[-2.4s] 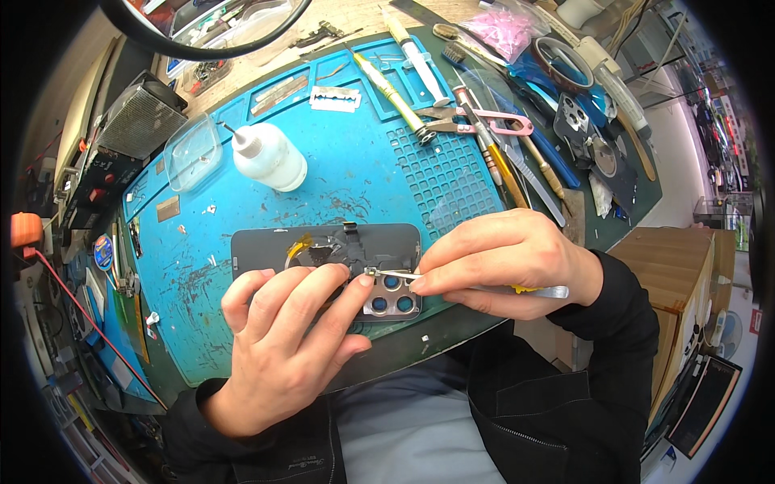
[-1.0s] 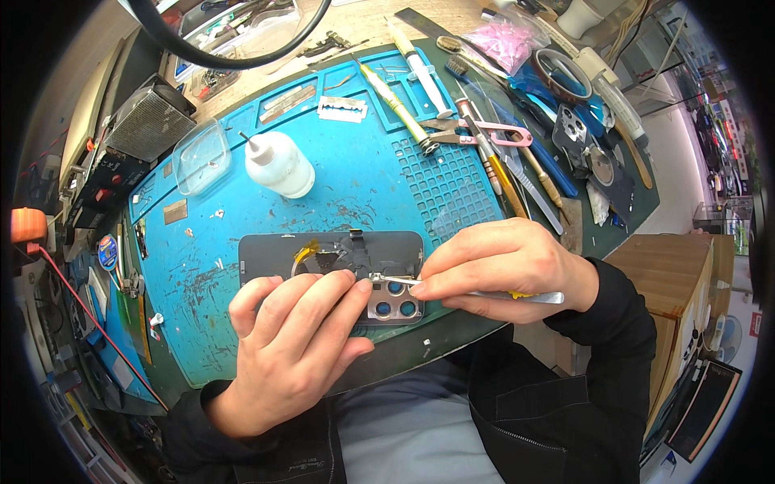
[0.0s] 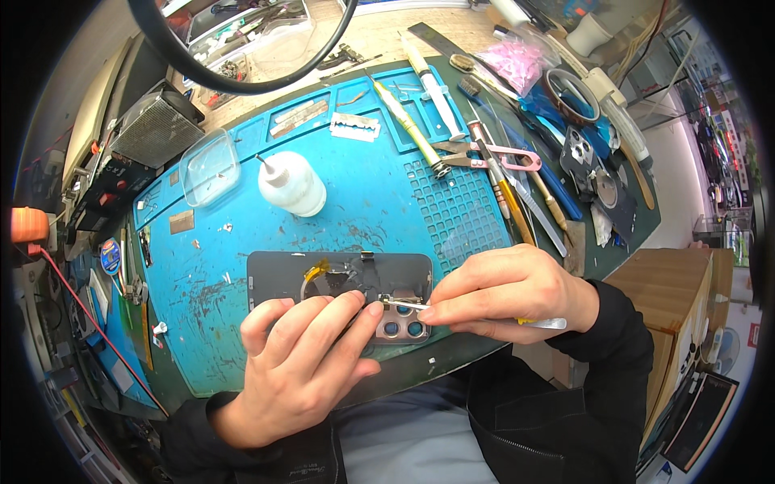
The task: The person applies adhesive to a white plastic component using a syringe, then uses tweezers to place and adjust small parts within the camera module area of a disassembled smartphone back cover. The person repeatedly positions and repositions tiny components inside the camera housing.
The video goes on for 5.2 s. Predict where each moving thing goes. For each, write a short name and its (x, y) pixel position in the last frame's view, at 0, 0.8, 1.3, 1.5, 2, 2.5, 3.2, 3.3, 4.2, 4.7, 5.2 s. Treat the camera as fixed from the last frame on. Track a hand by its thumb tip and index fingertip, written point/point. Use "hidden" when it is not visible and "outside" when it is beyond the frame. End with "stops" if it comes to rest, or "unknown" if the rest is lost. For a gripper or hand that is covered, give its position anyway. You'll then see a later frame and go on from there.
metal tweezers: (475, 312) (473, 312) (473, 310) (474, 312) (472, 316) (476, 316) (481, 298) (479, 299) (479, 304) (503, 310) (451, 373)
tiny silver metal bracket: (385, 299) (385, 296) (385, 295) (385, 296) (386, 298) (386, 298) (388, 293) (386, 294) (386, 296) (408, 289) (353, 336)
left hand: (378, 366)/(366, 311) (384, 367)/(362, 307) (385, 366)/(361, 305) (384, 367)/(360, 306) (383, 366)/(363, 308) (384, 366)/(363, 308) (382, 358)/(369, 297) (380, 358)/(369, 298) (379, 356)/(364, 295) (360, 344)/(356, 315) (360, 339)/(345, 315)
right hand: (453, 328)/(425, 317) (452, 326)/(426, 314) (452, 326)/(426, 315) (451, 327)/(425, 317) (451, 323)/(426, 319) (456, 326)/(431, 315) (454, 308)/(433, 294) (451, 309)/(430, 295) (453, 314)/(432, 304) (478, 316)/(459, 310) (420, 370)/(402, 367)

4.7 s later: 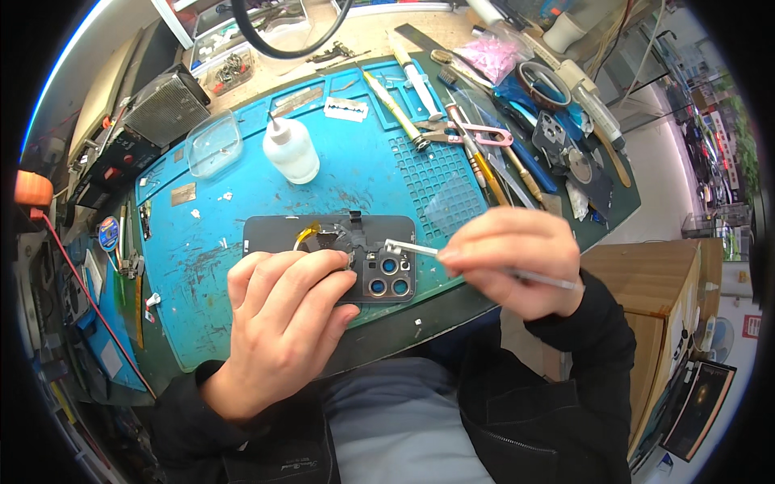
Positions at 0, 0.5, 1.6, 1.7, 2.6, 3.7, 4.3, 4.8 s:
metal tweezers: (482, 264) (435, 327) (445, 324) (446, 308) (449, 299) (468, 275) stops
tiny silver metal bracket: (391, 246) (340, 295) (343, 291) (343, 295) (351, 303) (378, 272) stops
left hand: (347, 310)/(344, 277) (347, 303)/(333, 275) (344, 305)/(355, 277) (343, 308)/(356, 280) (350, 317)/(365, 287) (347, 311)/(361, 279) (349, 315)/(357, 271) (349, 318)/(360, 270)
right hand: (459, 275)/(439, 261) (405, 329)/(387, 316) (421, 325)/(408, 314) (427, 326)/(414, 304) (423, 322)/(407, 302) (440, 294)/(427, 274) unknown

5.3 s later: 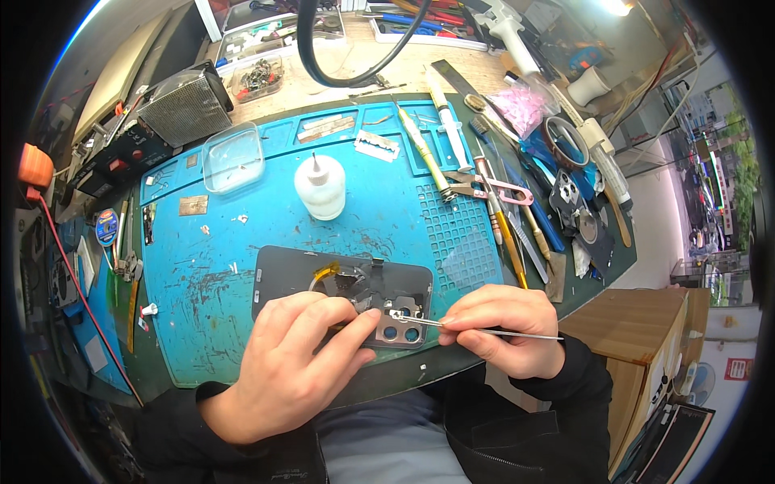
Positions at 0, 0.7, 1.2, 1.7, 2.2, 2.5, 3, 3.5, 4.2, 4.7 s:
metal tweezers: (477, 329) (464, 344) (462, 346) (463, 346) (459, 350) (457, 346) (458, 348) (451, 373) (454, 364) (469, 338)
tiny silver metal bracket: (395, 315) (375, 346) (369, 343) (373, 342) (368, 343) (368, 340) (369, 341) (369, 338) (373, 334) (390, 310)
left hand: (356, 354)/(372, 313) (365, 356)/(377, 333) (367, 353)/(368, 331) (368, 350)/(366, 331) (364, 349)/(367, 333) (363, 346)/(370, 330) (363, 349)/(373, 330) (362, 347)/(360, 333) (362, 345)/(360, 329) (350, 341)/(361, 314)
right hand: (453, 342)/(443, 325) (440, 360)/(425, 346) (437, 362)/(423, 348) (436, 363)/(423, 349) (431, 365)/(416, 346) (432, 361)/(416, 341) (428, 361)/(415, 344) (421, 371)/(415, 356) (425, 364)/(418, 351) (436, 340)/(430, 324)

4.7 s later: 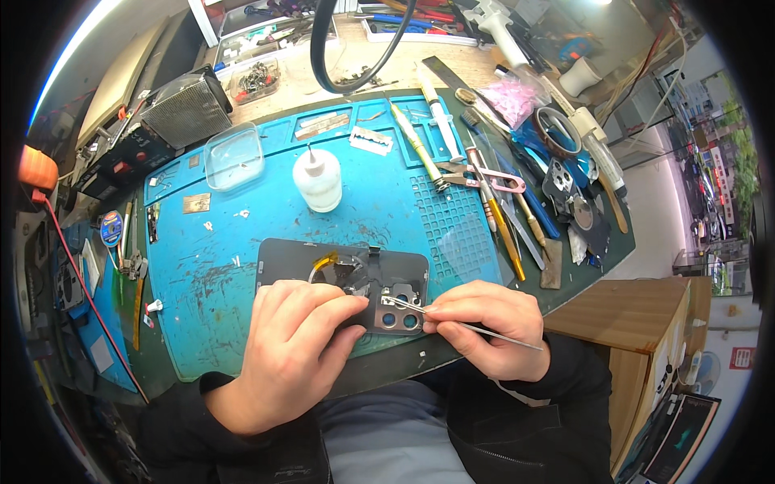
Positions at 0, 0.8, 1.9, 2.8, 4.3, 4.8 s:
metal tweezers: (466, 325) (464, 323) (467, 324) (459, 345) (454, 350) (464, 342)
tiny silver metal bracket: (387, 300) (386, 297) (388, 298) (375, 328) (373, 333) (386, 321)
left hand: (350, 332)/(359, 304) (351, 338)/(361, 305) (348, 335)/(358, 304) (361, 337)/(363, 321) (366, 344)/(366, 325) (360, 338)/(359, 304)
right hand: (435, 329)/(428, 312) (434, 327)/(427, 307) (434, 329)/(426, 309) (427, 352)/(422, 336) (423, 354)/(414, 340) (430, 346)/(424, 331)

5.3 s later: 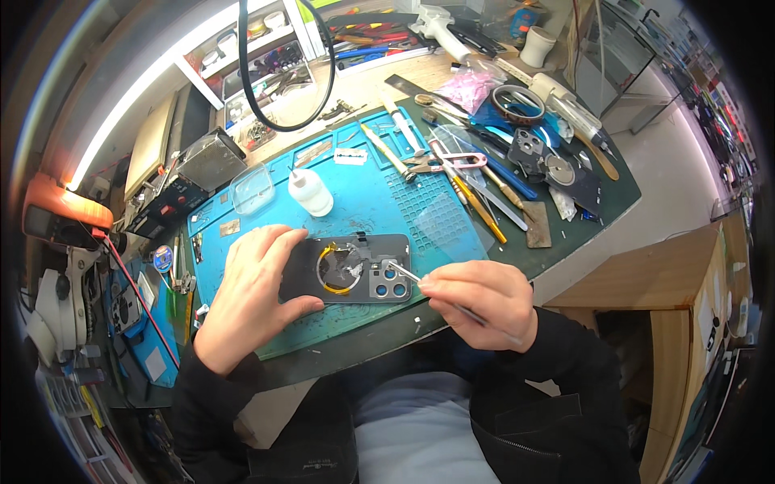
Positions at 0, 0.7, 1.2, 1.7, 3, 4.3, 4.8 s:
metal tweezers: (453, 302) (484, 260) (464, 257) (443, 253) (417, 319) stops
dark smartphone back cover: (339, 270) (336, 301) (347, 313) stops
tiny silver metal bracket: (391, 264) (427, 252) (408, 250) (388, 252) (361, 275) (349, 292) (351, 292)
left hand: (309, 308)/(301, 233) (302, 301)/(306, 284) (313, 333)/(317, 298) (303, 335)/(304, 301) (320, 313)/(315, 295) (342, 296)/(346, 281) (345, 298)/(346, 283)
right hand: (433, 298)/(427, 283) (490, 247)/(460, 247) (469, 244)/(442, 245) (450, 240)/(422, 244) (395, 306)/(389, 292) (390, 325)/(384, 309) (392, 324)/(383, 308)

